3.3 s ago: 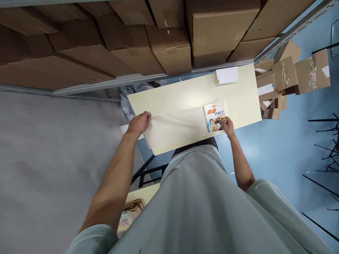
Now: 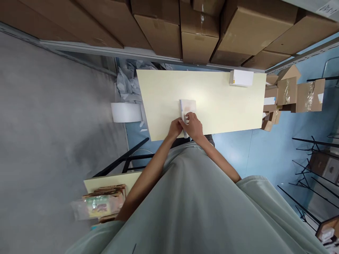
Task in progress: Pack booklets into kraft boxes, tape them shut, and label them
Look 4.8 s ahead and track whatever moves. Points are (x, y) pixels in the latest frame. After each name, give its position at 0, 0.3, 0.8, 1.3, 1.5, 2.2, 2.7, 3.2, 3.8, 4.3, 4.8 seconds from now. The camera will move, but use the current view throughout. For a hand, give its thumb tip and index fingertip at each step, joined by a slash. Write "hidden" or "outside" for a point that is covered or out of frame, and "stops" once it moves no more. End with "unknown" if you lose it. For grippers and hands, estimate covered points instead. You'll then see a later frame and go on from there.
colorful booklet: (188, 113) (184, 116) (183, 117) (200, 118) (214, 116) (208, 115) (198, 117) (199, 117) (218, 114) (196, 112) (196, 116)
translucent wrapping sheet: (162, 117) (157, 117) (156, 117) (166, 118) (173, 117) (174, 117) (165, 118) (164, 117) (175, 117) (164, 117) (163, 116)
left hand: (181, 122)/(183, 123) (171, 120)/(173, 120) (174, 120)/(174, 119) (188, 120)/(188, 120) (202, 119)/(202, 119) (203, 120)/(203, 120) (188, 119)/(189, 116) (188, 118)/(188, 116) (209, 120)/(210, 116) (192, 118)/(194, 117) (186, 120)/(188, 114)
right hand: (181, 120)/(184, 117) (188, 119)/(190, 115) (189, 117)/(193, 118) (205, 118)/(211, 120) (221, 117)/(226, 119) (211, 120)/(212, 120) (203, 119)/(206, 116) (201, 117)/(204, 116) (219, 114)/(222, 115) (191, 124)/(192, 117) (201, 116)/(204, 118)

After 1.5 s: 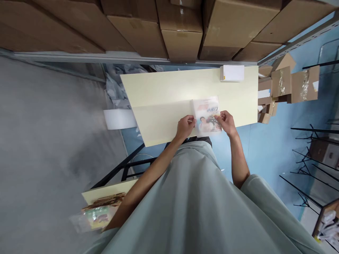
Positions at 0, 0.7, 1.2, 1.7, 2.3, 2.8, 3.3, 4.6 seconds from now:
colorful booklet: (207, 116) (201, 115) (191, 118) (192, 117) (211, 113) (189, 114) (189, 116) (208, 110)
translucent wrapping sheet: (165, 120) (166, 121) (157, 121) (156, 121) (167, 119) (155, 121) (155, 120) (167, 112)
left hand: (195, 120)/(195, 120) (197, 120)/(197, 121) (182, 120)/(183, 117) (181, 120)/(182, 117) (203, 120)/(204, 115) (185, 120)/(186, 118) (180, 121)/(181, 115) (196, 114)/(197, 111)
right hand: (214, 116)/(220, 117) (204, 120)/(206, 120) (197, 119)/(199, 116) (194, 117)/(197, 116) (212, 113)/(216, 113) (184, 126)/(185, 118) (194, 116)/(198, 118) (279, 21)/(271, 18)

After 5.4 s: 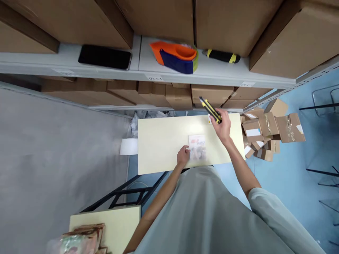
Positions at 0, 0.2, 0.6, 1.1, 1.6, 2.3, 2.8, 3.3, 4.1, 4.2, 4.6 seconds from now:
yellow and black utility knife: (211, 110) (198, 137) (192, 144) (190, 143) (189, 144) (189, 144) (189, 143) (189, 145) (190, 164) (190, 166) (192, 174)
left hand: (188, 150)/(189, 148) (189, 151)/(190, 148) (180, 141)/(181, 139) (181, 136)/(180, 138) stops
right hand: (211, 116)/(214, 110) (200, 142)/(201, 137) (193, 149)/(195, 144) (191, 147)/(192, 142) (190, 147)/(191, 142) (190, 148)/(191, 142) (190, 147)/(192, 142) (191, 150)/(192, 145) (192, 170)/(193, 163) (192, 173)/(193, 166) (195, 180)/(194, 172)

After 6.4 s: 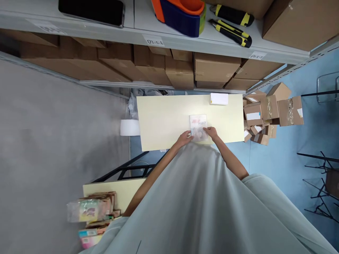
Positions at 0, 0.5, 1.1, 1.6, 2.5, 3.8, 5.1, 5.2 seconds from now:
yellow and black utility knife: (232, 33) (232, 33) (232, 33) (232, 33) (229, 26) (190, 123) (201, 136) (210, 120)
left hand: (193, 136)/(192, 131) (185, 138)/(186, 132) (186, 141)/(189, 134) (185, 141)/(188, 133) (186, 138)/(187, 133) (184, 118)/(182, 119) (182, 120)/(183, 118) (182, 122)/(182, 118)
right hand: (202, 128)/(204, 130) (199, 131)/(200, 131) (201, 134)/(202, 135) (201, 131)/(204, 133) (228, 32)/(233, 27) (193, 127)/(192, 120) (203, 141)/(204, 134) (210, 125)/(212, 119)

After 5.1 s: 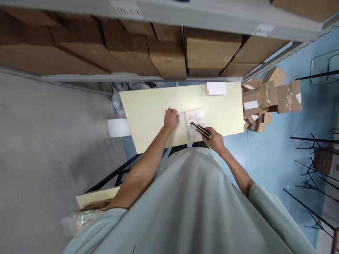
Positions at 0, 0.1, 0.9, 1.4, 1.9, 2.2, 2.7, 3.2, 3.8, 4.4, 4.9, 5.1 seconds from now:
colorful booklet: (195, 124) (195, 124) (195, 124) (196, 123) (206, 121) (213, 122) (204, 132) (193, 132) (190, 135) (183, 120) (180, 126) (182, 123)
yellow and black utility knife: (201, 131) (210, 113) outside outside stops
left hand: (178, 114)/(178, 112) (178, 117)/(178, 112) (177, 131)/(178, 126) (181, 135)/(181, 127) (181, 134)/(183, 128) (186, 130)/(185, 127) (180, 126)/(194, 124) (180, 130)/(182, 127) (177, 134)/(181, 128) (184, 128)/(182, 121) (169, 128)/(160, 114) (162, 127)/(168, 119)
right hand: (203, 136)/(204, 128) (211, 118)/(212, 111) (248, 15)/(243, 3) (201, 123)/(205, 123) (208, 121)/(211, 121) (214, 122)/(216, 118) (207, 132)/(207, 122) (201, 128)/(201, 125) (200, 128)/(198, 125) (180, 134)/(180, 127) (194, 121)/(192, 121) (198, 121)/(194, 121)

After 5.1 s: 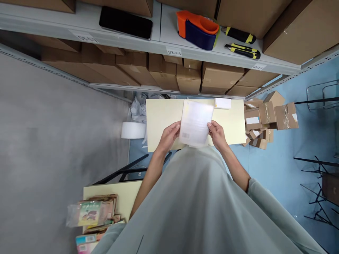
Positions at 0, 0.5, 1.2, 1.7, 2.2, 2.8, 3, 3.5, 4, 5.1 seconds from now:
colorful booklet: (196, 123) (180, 121) (158, 115) stops
flattened kraft box with white label: hidden hidden hidden hidden outside outside outside outside outside (155, 234)
left hand: (182, 124)/(184, 121) (170, 126)/(172, 125) (150, 122)/(152, 118) (147, 126)/(147, 124) (127, 199)/(132, 195) outside outside outside outside outside
right hand: (208, 122)/(204, 124) (190, 118)/(189, 121) unknown

